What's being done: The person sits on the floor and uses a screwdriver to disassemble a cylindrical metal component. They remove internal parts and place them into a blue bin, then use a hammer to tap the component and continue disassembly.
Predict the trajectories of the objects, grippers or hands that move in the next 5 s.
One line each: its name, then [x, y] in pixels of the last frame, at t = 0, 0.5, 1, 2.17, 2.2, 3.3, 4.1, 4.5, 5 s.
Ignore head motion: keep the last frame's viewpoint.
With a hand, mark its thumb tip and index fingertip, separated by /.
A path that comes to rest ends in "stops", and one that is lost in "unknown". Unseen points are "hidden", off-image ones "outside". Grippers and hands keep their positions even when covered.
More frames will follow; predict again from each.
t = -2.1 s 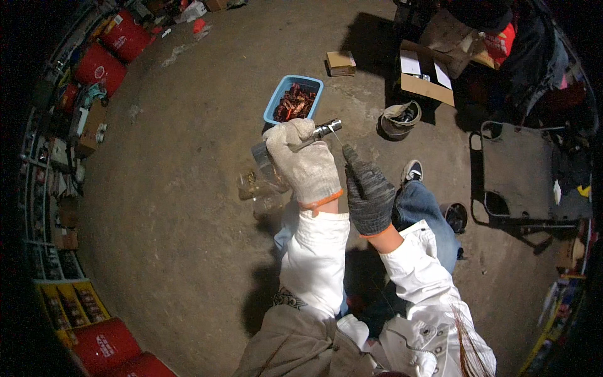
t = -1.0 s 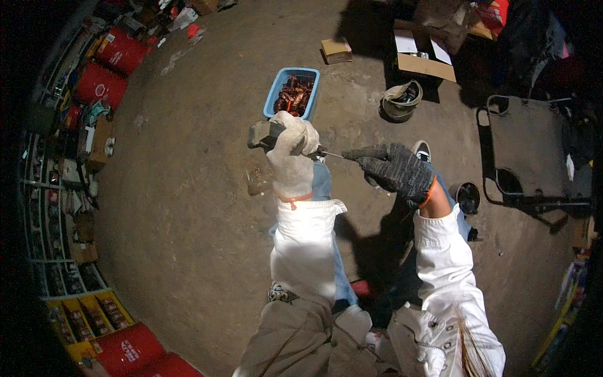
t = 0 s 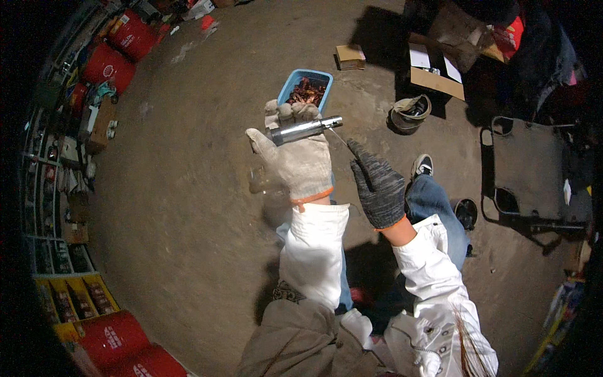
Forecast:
green-handled screwdriver: [344, 141] [350, 147] [350, 140] [364, 180] [364, 181] [372, 155] [393, 160] [397, 159] [374, 148]
shiny cylindrical metal sleeve: [305, 129] [308, 131] [324, 130] [350, 176] [349, 177] [330, 144] [351, 146] [353, 149] [331, 142]
black ignition coil body: [271, 138] [261, 138] [277, 141] [324, 132] [324, 133] [289, 132] [322, 137] [317, 138] [293, 139]
left hand: [246, 132]/[274, 104] [252, 125]/[280, 107] [279, 123]/[298, 115] [346, 129]/[348, 148] [346, 130]/[348, 149] [286, 113]/[318, 121] [301, 116]/[326, 113] [295, 119]/[316, 122] [273, 130]/[291, 127]
right hand: [355, 168]/[353, 149] [359, 164]/[358, 149] [360, 164]/[360, 146] [387, 191]/[374, 184] [386, 192]/[372, 184] [378, 167]/[375, 150] [378, 163]/[381, 147] [380, 158]/[380, 144] [381, 168]/[376, 149]

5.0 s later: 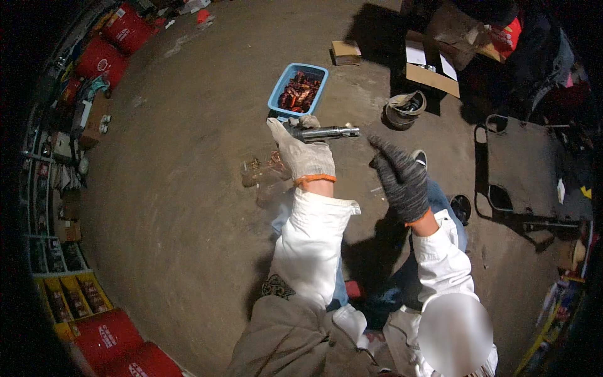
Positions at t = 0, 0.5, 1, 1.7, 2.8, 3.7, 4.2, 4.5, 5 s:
green-handled screwdriver: [370, 139] [345, 145] [346, 145] [346, 135] [338, 143] [337, 169] [331, 150] [338, 168] [336, 168]
shiny cylindrical metal sleeve: [327, 133] [324, 129] [325, 130] [333, 124] [336, 143] [331, 167] [333, 150] [334, 169] [333, 169]
black ignition coil body: [288, 130] [286, 129] [287, 128] [287, 134] [305, 124] [308, 132] [304, 129] [301, 129] [297, 128]
left hand: [269, 121]/[286, 118] [268, 122]/[283, 119] [270, 120]/[285, 118] [289, 116]/[289, 115] [320, 116]/[303, 113] [327, 131]/[314, 122] [320, 125]/[302, 119] [318, 128]/[312, 127] [322, 131]/[314, 125]
right hand: [377, 158]/[373, 140] [364, 173]/[355, 152] [362, 171]/[356, 152] [353, 164]/[349, 143] [342, 168]/[341, 159] [358, 179]/[347, 176] [341, 168]/[338, 162] [347, 178]/[338, 169] [346, 183]/[337, 176]

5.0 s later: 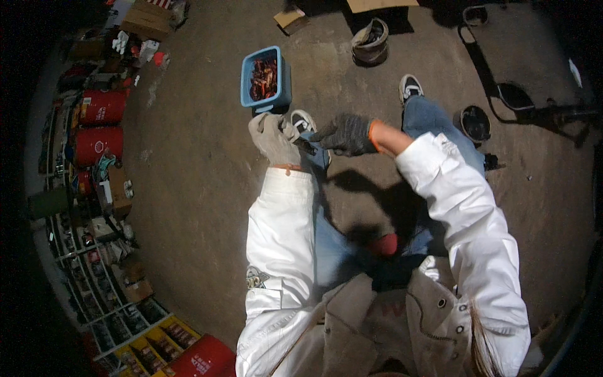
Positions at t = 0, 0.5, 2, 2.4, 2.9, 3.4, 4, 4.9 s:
green-handled screwdriver: [311, 139] [300, 123] [307, 124] [336, 96] [320, 81] [310, 118] [331, 63] [319, 82]
shiny cylindrical metal sleeve: [304, 144] [282, 120] [285, 122] [289, 120] [283, 110] [267, 114] [261, 116] [294, 111]
black ignition coil body: [254, 125] [251, 127] [256, 122] [257, 129] [253, 126] [245, 132] [231, 138] [262, 120]
left hand: [275, 116]/[267, 114] [241, 118]/[244, 126] [245, 110]/[247, 121] [243, 115]/[249, 127] [236, 119]/[244, 124] [225, 129]/[225, 130] [220, 134]/[230, 132] [234, 115]/[256, 107]
right hand: [326, 150]/[317, 146] [316, 143]/[308, 127] [322, 133]/[314, 122] [320, 113]/[319, 95] [326, 96]/[329, 86] [319, 126]/[318, 113] [336, 78]/[335, 76] [317, 94]/[324, 94]

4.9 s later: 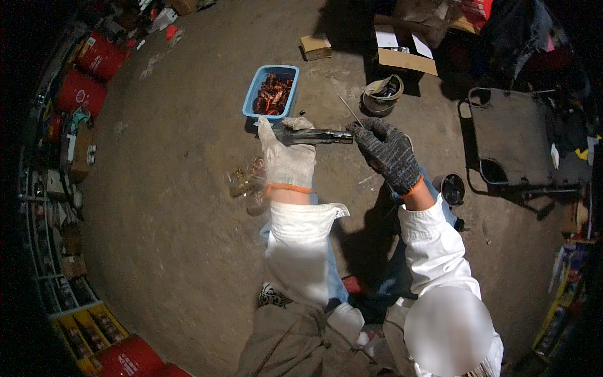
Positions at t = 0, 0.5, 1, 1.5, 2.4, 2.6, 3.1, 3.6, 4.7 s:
green-handled screwdriver: [357, 120] [358, 115] [345, 137] [350, 158] [411, 83] [403, 82] [337, 143] [341, 143] [337, 175]
shiny cylindrical metal sleeve: [321, 138] [327, 136] [326, 142] [316, 147] [381, 108] [373, 93] [299, 84] [319, 87] [357, 145]
black ignition coil body: [283, 135] [287, 132] [304, 127] [296, 127] [344, 135] [353, 147] [302, 142] [314, 141] [306, 161]
left hand: [256, 119]/[281, 119] [261, 113]/[284, 116] [288, 104]/[302, 93] [278, 109]/[290, 113] [335, 120]/[349, 128] [347, 131]/[365, 137] [268, 117]/[318, 116] [284, 116]/[324, 119] [278, 143]/[323, 145]
right hand: [354, 130]/[354, 132] [358, 132]/[355, 133] [350, 171]/[336, 160] [331, 171]/[332, 162] [408, 101]/[391, 100] [395, 106]/[387, 93] [359, 162]/[353, 141] [362, 163]/[353, 145] [364, 186]/[350, 172]

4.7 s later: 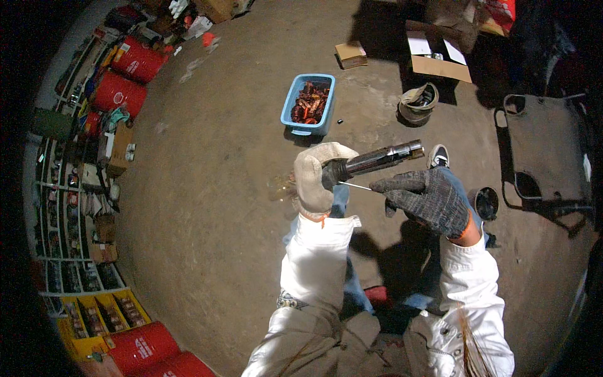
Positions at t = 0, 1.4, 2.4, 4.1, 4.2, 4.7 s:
green-handled screwdriver: [364, 188] [369, 182] [364, 160] [371, 141] [369, 131] [442, 121]
shiny cylindrical metal sleeve: [383, 158] [380, 146] [308, 95] [338, 78] [338, 71] [379, 84]
black ignition coil body: [334, 173] [337, 167] [327, 148] [359, 136] [359, 132] [370, 123]
left hand: [306, 156]/[352, 158] [327, 154]/[347, 152] [304, 130]/[331, 114] [346, 126]/[362, 117] [343, 123]/[364, 114] [362, 128]/[370, 136]
right hand: [389, 200]/[377, 186] [393, 195]/[382, 179] [383, 181]/[378, 160] [371, 159]/[371, 136] [373, 154]/[373, 130] [423, 123]/[423, 119]

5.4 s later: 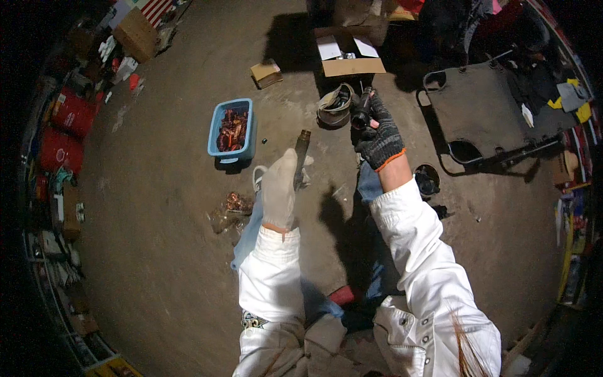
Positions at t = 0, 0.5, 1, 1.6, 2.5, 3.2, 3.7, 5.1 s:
green-handled screwdriver: [362, 92] [349, 105] [333, 120] [329, 139] [340, 132] [320, 167] [314, 177] [309, 169]
shiny cylindrical metal sleeve: [363, 109] [341, 122] hidden hidden hidden [281, 168] [281, 168] [303, 144]
black ignition coil body: [301, 155] [280, 163] [277, 201] [283, 168] [298, 144] [315, 181] [298, 192] hidden
left hand: [287, 152]/[308, 162] [239, 157]/[281, 142] [216, 188]/[292, 162] [231, 165]/[284, 143] [274, 148]/[294, 146] [199, 185]/[194, 168] [185, 206]/[188, 205] [273, 149]/[293, 137]
right hand: [372, 92]/[366, 94] [341, 107]/[336, 114] [314, 130]/[310, 124] [307, 149]/[306, 139] [321, 129]/[320, 139] [320, 173]/[327, 175] [303, 180]/[310, 179] [286, 180]/[296, 168]

